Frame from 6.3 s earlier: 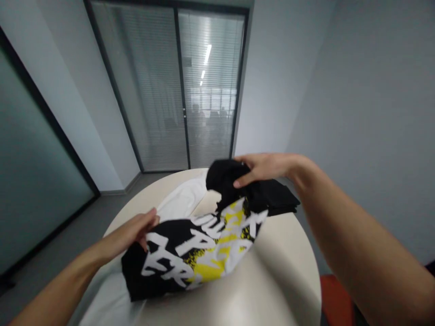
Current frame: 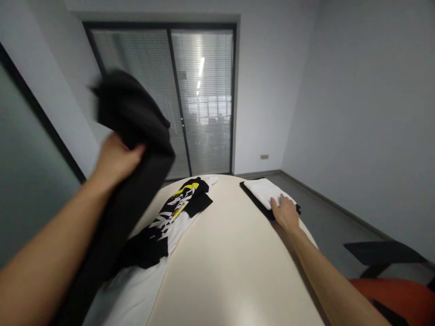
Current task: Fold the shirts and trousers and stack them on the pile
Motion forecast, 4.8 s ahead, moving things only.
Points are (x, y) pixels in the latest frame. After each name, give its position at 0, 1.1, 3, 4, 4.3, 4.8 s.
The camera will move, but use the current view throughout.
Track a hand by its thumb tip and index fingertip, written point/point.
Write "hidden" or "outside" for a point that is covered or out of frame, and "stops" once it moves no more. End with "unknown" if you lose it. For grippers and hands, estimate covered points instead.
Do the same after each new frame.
black trousers: hidden (148, 245) (164, 257) stops
white T-shirt: (268, 191) (247, 214) hidden (149, 237) stops
black T-shirt with pink lettering: (260, 206) (260, 206) (265, 195) (244, 242) (234, 243) (222, 229)
right hand: (273, 199)/(279, 195) (247, 218)/(246, 218) (262, 197)/(268, 196) (227, 231)/(221, 221) (231, 228)/(230, 213) (286, 202)/(288, 188)

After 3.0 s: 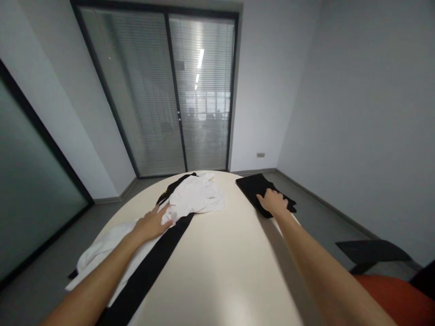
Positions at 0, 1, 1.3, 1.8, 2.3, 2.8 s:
black T-shirt with pink lettering: (262, 193) (240, 241) (229, 242) (217, 228) (215, 246) (209, 231)
right hand: (259, 195)/(265, 193) (223, 231)/(217, 219) (227, 227)/(227, 211) (285, 201)/(288, 186) (273, 210)/(275, 207) (264, 183)/(276, 168)

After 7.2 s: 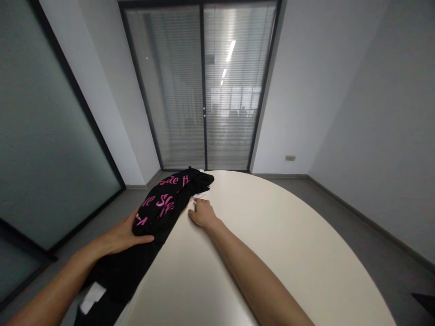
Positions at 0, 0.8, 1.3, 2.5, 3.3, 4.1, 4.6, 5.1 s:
black T-shirt with pink lettering: (146, 226) (146, 225) (146, 225) (146, 225) (146, 225) (147, 226) (153, 234) (165, 233)
left hand: (152, 233)/(146, 209) (226, 226)/(223, 211) (225, 226)/(223, 214) unknown
right hand: (190, 211)/(195, 200) (241, 223)/(244, 210) (240, 230)/(242, 212) unknown

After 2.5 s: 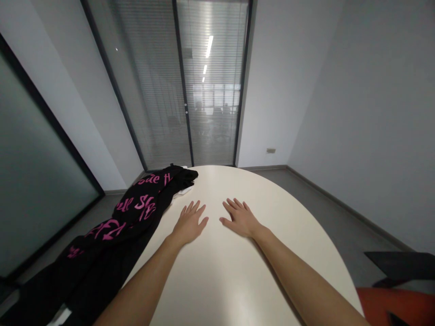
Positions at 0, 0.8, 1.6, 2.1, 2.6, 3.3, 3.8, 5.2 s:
black T-shirt with pink lettering: (119, 226) (119, 226) (119, 227) (125, 234) (141, 232) (147, 233) (153, 234) (172, 224)

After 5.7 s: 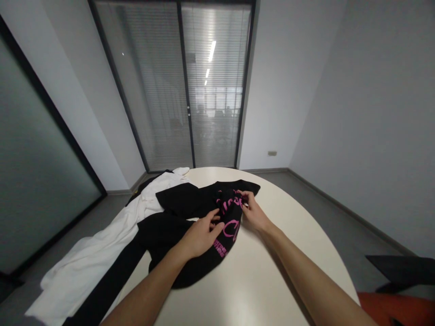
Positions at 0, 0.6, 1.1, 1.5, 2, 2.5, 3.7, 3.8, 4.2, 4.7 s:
black T-shirt with pink lettering: (200, 222) (201, 217) (201, 216) (207, 214) (207, 211) (214, 238) (215, 249) (215, 249) (214, 249) (214, 253)
left hand: (224, 224)/(222, 209) (205, 205)/(201, 206) (193, 194)/(189, 196) (195, 199)/(183, 186) (217, 243)/(216, 240) (235, 320)/(226, 304) (190, 215)/(185, 205) (187, 208)/(186, 202) (172, 192)/(163, 183) (209, 215)/(206, 198)
right hand: (238, 202)/(237, 192) (220, 216)/(227, 198) (211, 233)/(210, 221) (238, 194)/(243, 186) (236, 240)/(229, 199) (253, 246)/(252, 248) (246, 195)/(247, 196) (248, 193)/(249, 195) (256, 190)/(259, 177) (225, 225)/(217, 214)

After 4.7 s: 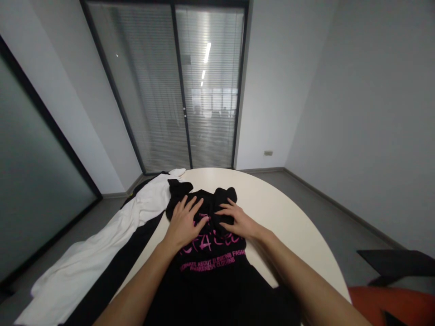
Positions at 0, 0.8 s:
left hand: (205, 216)/(202, 199) (198, 210)/(198, 206)
right hand: (221, 225)/(214, 215) (262, 191)/(259, 185)

